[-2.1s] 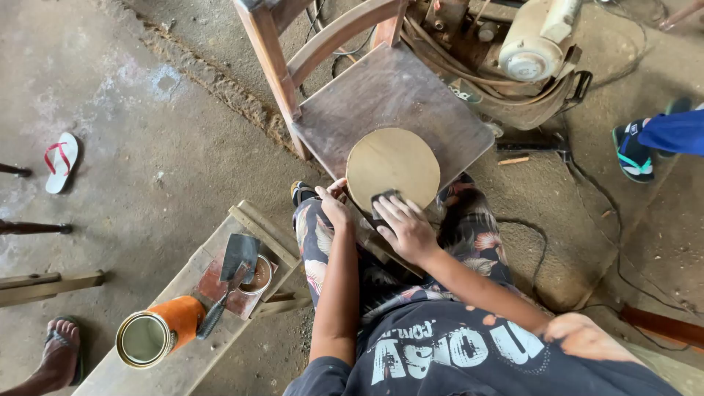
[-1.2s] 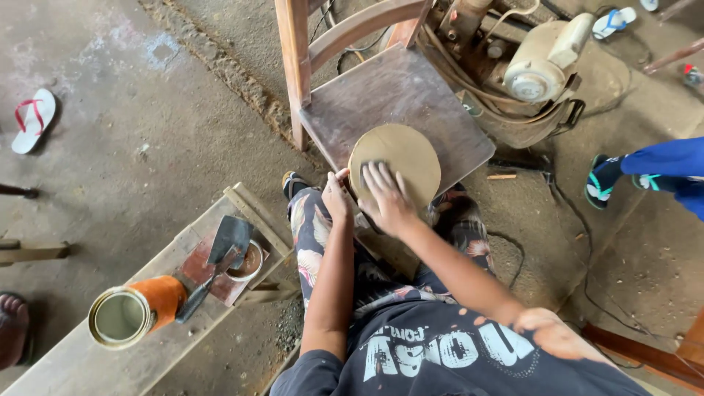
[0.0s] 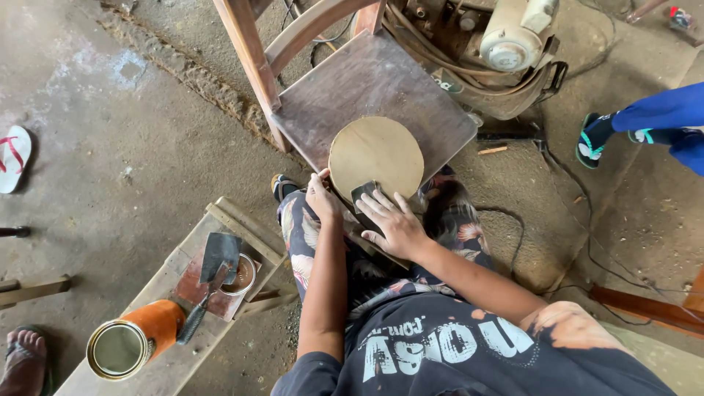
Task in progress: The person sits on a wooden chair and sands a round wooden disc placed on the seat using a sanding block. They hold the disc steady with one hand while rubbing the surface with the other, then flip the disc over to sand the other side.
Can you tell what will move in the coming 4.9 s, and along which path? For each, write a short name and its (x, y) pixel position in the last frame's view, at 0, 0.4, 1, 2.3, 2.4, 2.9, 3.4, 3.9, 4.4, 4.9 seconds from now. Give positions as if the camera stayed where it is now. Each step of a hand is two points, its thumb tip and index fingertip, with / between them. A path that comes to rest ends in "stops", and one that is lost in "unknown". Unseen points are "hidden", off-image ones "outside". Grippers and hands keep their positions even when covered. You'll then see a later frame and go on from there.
dark sanding pad: (367, 196) (348, 171) (365, 182) (366, 182) (382, 195) (389, 164) (360, 139) (381, 190) stops
left hand: (314, 172)/(326, 167) (308, 175)/(327, 167) (310, 175)/(329, 168) (317, 174)/(329, 168) (331, 175)/(330, 168) (328, 157)/(321, 156) (330, 164)/(317, 151) (328, 165)/(318, 156) (325, 159)/(309, 158) (323, 156)/(304, 158)
right hand: (360, 236)/(357, 202) (336, 208)/(335, 173) (345, 215)/(346, 174) (352, 215)/(350, 176) (374, 228)/(371, 192) (378, 186)/(376, 158) (342, 167)/(345, 135) (371, 218)/(367, 187) (367, 217)/(363, 186) (368, 213)/(365, 184)

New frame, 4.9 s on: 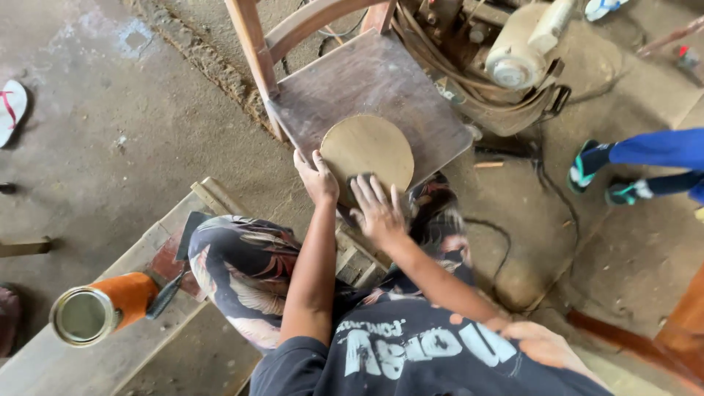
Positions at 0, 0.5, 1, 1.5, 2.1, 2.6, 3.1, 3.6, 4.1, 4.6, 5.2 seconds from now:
dark sanding pad: (364, 187) (367, 184) (361, 168) (367, 175) (377, 188) (378, 171) (372, 133) (381, 139) (373, 129) (383, 144) (392, 158)
right hand: (350, 211)/(351, 182) (353, 210)/(357, 179) (345, 195)/(350, 163) (353, 203)/(355, 173) (356, 217)/(363, 183) (358, 193)/(360, 163) (345, 151)/(349, 121) (355, 158)/(360, 128) (346, 143)/(350, 116) (359, 162)/(367, 132) (366, 170)/(375, 143)

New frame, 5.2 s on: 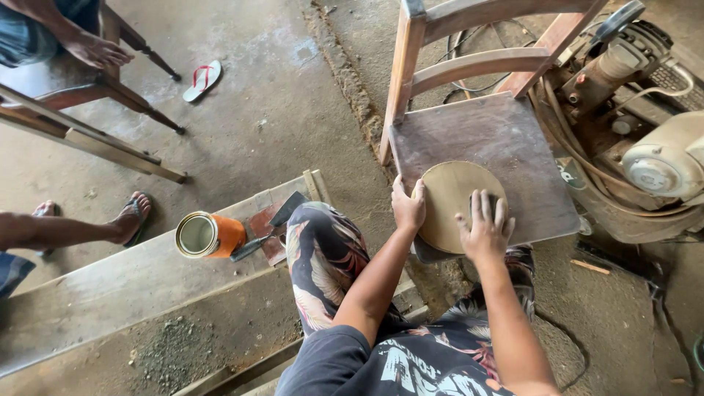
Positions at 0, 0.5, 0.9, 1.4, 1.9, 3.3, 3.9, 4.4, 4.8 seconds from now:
dark sanding pad: (487, 209) (492, 215) (491, 219) (483, 201) (474, 197) (452, 206) (451, 213) (449, 236) (443, 236)
right hand: (458, 210)/(475, 190) (463, 221)/(484, 199) (460, 228)/(482, 205) (451, 206)/(472, 183) (439, 208)/(462, 184) (426, 219)/(442, 195) (424, 226)/(440, 199) (425, 253)/(437, 223) (418, 256)/(430, 226)

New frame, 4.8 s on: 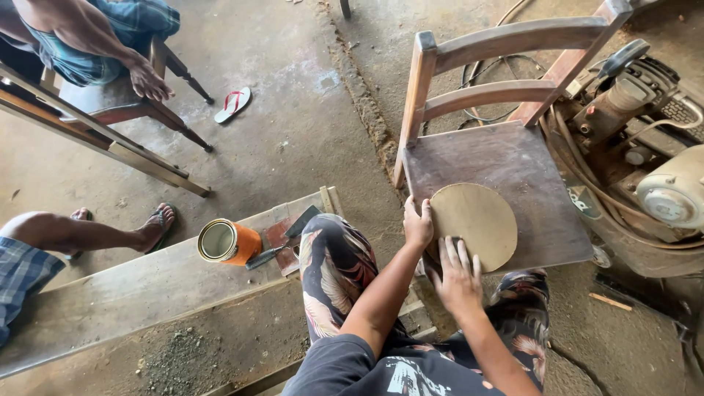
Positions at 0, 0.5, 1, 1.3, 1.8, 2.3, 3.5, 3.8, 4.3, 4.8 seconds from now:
round wooden disc: (472, 229) (471, 230) (467, 228) (469, 225) (466, 226) (445, 226) (441, 224) (436, 223) (434, 218) (437, 224)
dark sanding pad: (452, 250) hidden hidden hidden hidden hidden (409, 214) (407, 228) (409, 226) (409, 202)
wooden chair: (486, 165) (486, 165) (486, 165) (486, 165) (478, 162) (472, 166) stops
left hand: (426, 198)/(412, 195) (452, 220)/(445, 197) (466, 239)/(450, 206) (468, 237)/(453, 205) (463, 241)/(450, 206) (442, 236)/(428, 208) (384, 206)/(392, 205) (379, 206)/(391, 212) (367, 201)/(382, 201) (370, 214)/(376, 207)
right hand: (427, 269)/(440, 239) (434, 255)/(437, 223) (558, 224)/(582, 221) (553, 248)/(577, 261) (491, 249)/(487, 249) (441, 263)/(428, 263) (399, 237)/(404, 209) (390, 243)/(397, 215) (389, 242)/(398, 215) (398, 204)/(399, 190)

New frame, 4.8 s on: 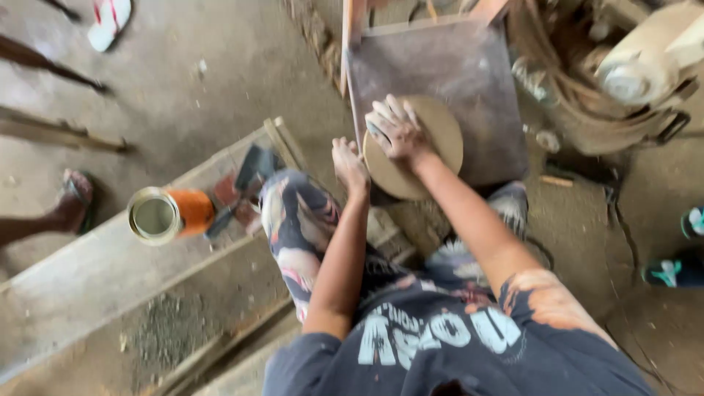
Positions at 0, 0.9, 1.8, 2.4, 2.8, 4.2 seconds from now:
dark sanding pad: (381, 128) (372, 142) (399, 159) (406, 150) (412, 144) (421, 164)
left hand: (335, 149)/(341, 139) (347, 141)/(354, 139) (352, 138)/(352, 136) (360, 136)/(360, 144) (362, 144)/(361, 149) (359, 159)/(365, 165)
right hand: (369, 133)/(366, 114) (370, 148)/(364, 142) (381, 190)/(390, 152) (389, 172)/(393, 140) (390, 166)/(400, 134) (408, 173)/(417, 144)

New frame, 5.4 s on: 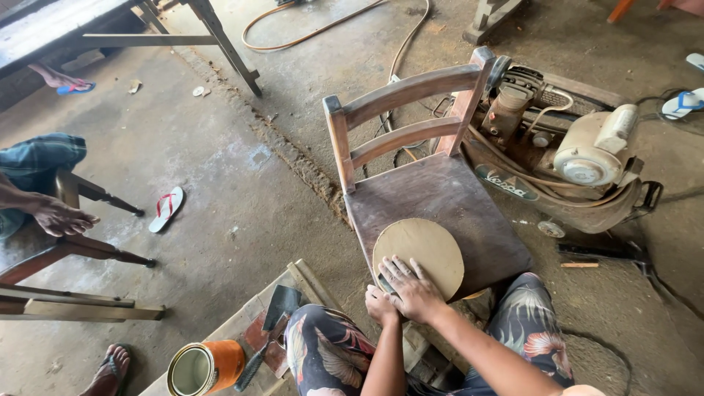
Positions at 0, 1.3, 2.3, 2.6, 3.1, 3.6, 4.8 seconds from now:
dark sanding pad: (391, 280) (390, 294) (381, 283) (399, 298) (393, 290) (405, 267) (409, 277)
left hand: (368, 284)/(378, 290) (368, 284)/(375, 291) (366, 281)/(375, 287) (365, 284)/(375, 292) (361, 286)/(369, 290) (412, 291)/(391, 254) (389, 270)/(418, 263)
right hand: (385, 294)/(378, 265) (396, 304)/(380, 283) (376, 296)/(367, 272) (394, 317)/(389, 286) (396, 298)/(385, 280) (401, 262)/(399, 260) (402, 290)/(405, 259)

